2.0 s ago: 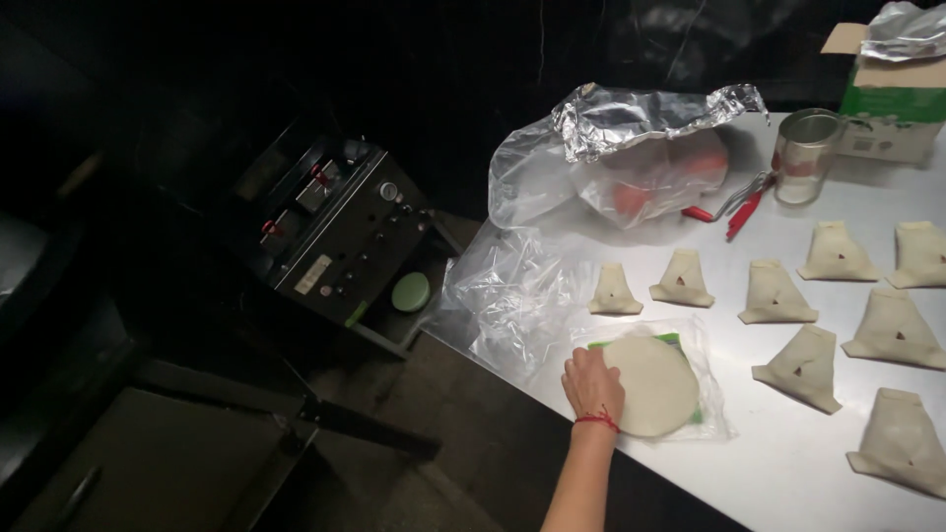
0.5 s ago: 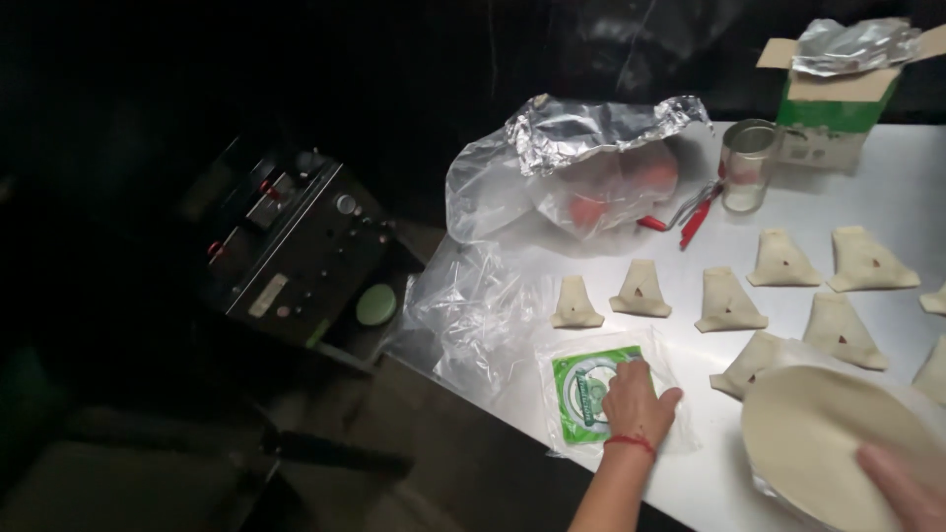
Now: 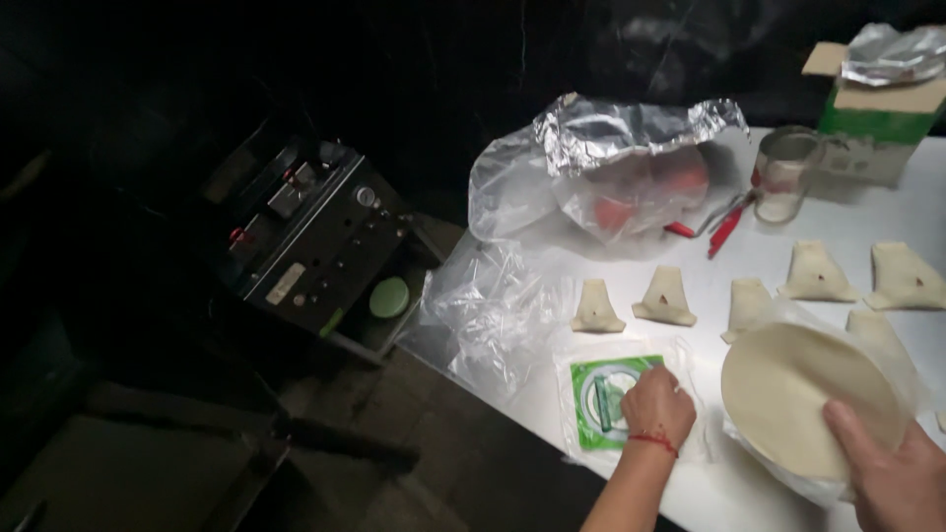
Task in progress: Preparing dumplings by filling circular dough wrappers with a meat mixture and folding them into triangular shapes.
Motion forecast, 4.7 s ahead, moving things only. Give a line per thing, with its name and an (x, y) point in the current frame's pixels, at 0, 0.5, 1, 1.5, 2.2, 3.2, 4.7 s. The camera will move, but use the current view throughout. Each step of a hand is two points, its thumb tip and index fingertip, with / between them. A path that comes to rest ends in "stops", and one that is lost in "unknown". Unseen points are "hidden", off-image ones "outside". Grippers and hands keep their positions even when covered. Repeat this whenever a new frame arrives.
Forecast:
stack of round dough wrappers: (807, 400) (727, 404) (703, 412) (639, 406) (658, 425) (668, 422) (667, 414)
clear plastic wrapper package with green label: (621, 400) (629, 407) (649, 411) (647, 416) (659, 413) stops
left hand: (688, 391)/(673, 385) (673, 392)/(667, 393) (668, 367)/(644, 357) (712, 370)/(711, 365) (640, 354)/(628, 341) (643, 387)/(633, 380) (619, 407)/(623, 402)
right hand: (839, 412)/(848, 392) (756, 404)/(769, 399) (713, 398)/(707, 391) (677, 415)/(666, 391) (680, 375)/(683, 331) (706, 392)/(715, 388) (696, 460)/(682, 430)

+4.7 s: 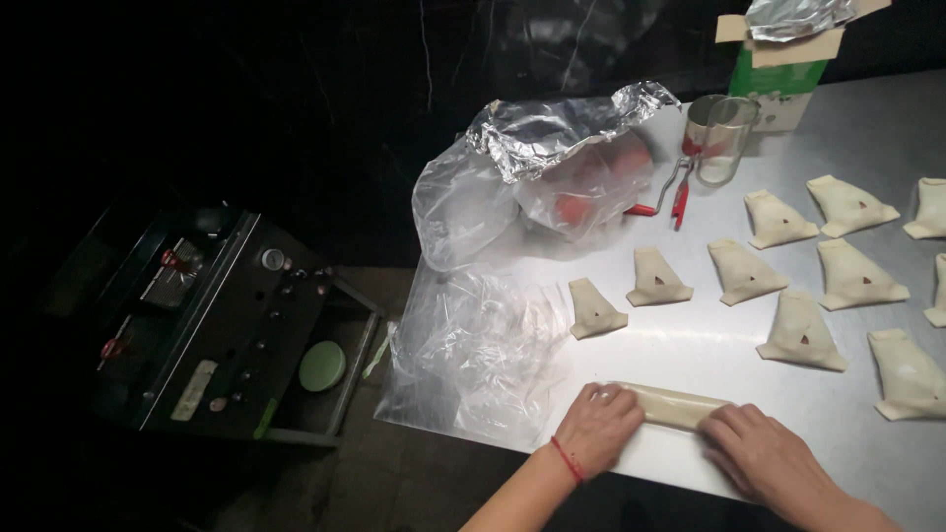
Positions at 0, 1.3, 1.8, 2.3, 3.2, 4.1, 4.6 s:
stack of round dough wrappers: (673, 408) (885, 341) (906, 158) (881, 158) stops
clear plastic wrapper package with green label: (673, 408) (885, 341) (906, 158) (881, 158) stops
left hand: (635, 421)/(638, 415) (858, 352)/(848, 344) (883, 185)/(870, 171) (911, 222)/(890, 196) outside outside outside
right hand: (726, 452)/(703, 425) outside unknown

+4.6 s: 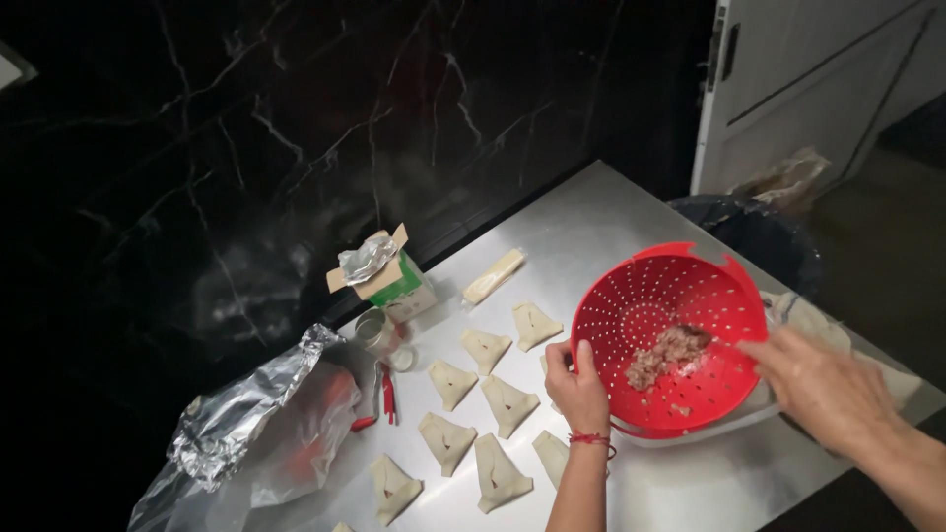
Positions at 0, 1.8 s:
red colander with meat filling: (668, 341) (567, 208)
translucent plastic tub: (687, 399) (591, 232)
metal spoon with dark handle: (717, 343) (616, 210)
left hand: (582, 343)/(580, 345) (553, 271)/(547, 281)

